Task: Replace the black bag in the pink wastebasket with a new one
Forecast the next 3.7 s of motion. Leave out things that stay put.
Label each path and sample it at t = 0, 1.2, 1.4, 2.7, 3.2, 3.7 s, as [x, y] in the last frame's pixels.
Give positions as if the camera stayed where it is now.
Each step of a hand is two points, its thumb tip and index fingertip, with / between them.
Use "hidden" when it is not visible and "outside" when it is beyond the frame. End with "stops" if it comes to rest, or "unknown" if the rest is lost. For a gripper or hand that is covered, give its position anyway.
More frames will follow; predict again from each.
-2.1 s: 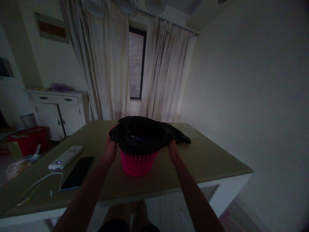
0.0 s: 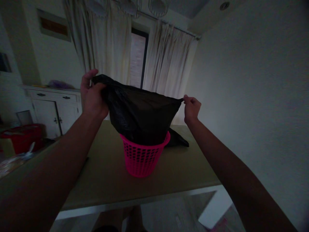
filled black trash bag: [141, 113] [150, 128] [150, 130] [146, 136] [141, 133] [138, 133]
left hand: [103, 81]/[98, 70] [152, 122]/[148, 122] [149, 126]/[148, 127] [144, 124]/[153, 115] [140, 120]/[144, 120] [146, 113]/[147, 120]

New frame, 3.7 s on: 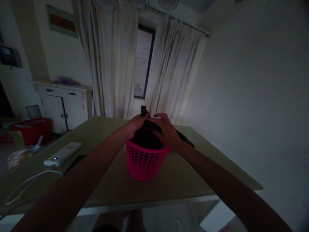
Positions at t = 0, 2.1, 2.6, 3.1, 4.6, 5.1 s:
filled black trash bag: [146, 135] hidden [202, 145] stops
empty black trash bag: [184, 139] [184, 139] [184, 139] [165, 130] [172, 98] [157, 108]

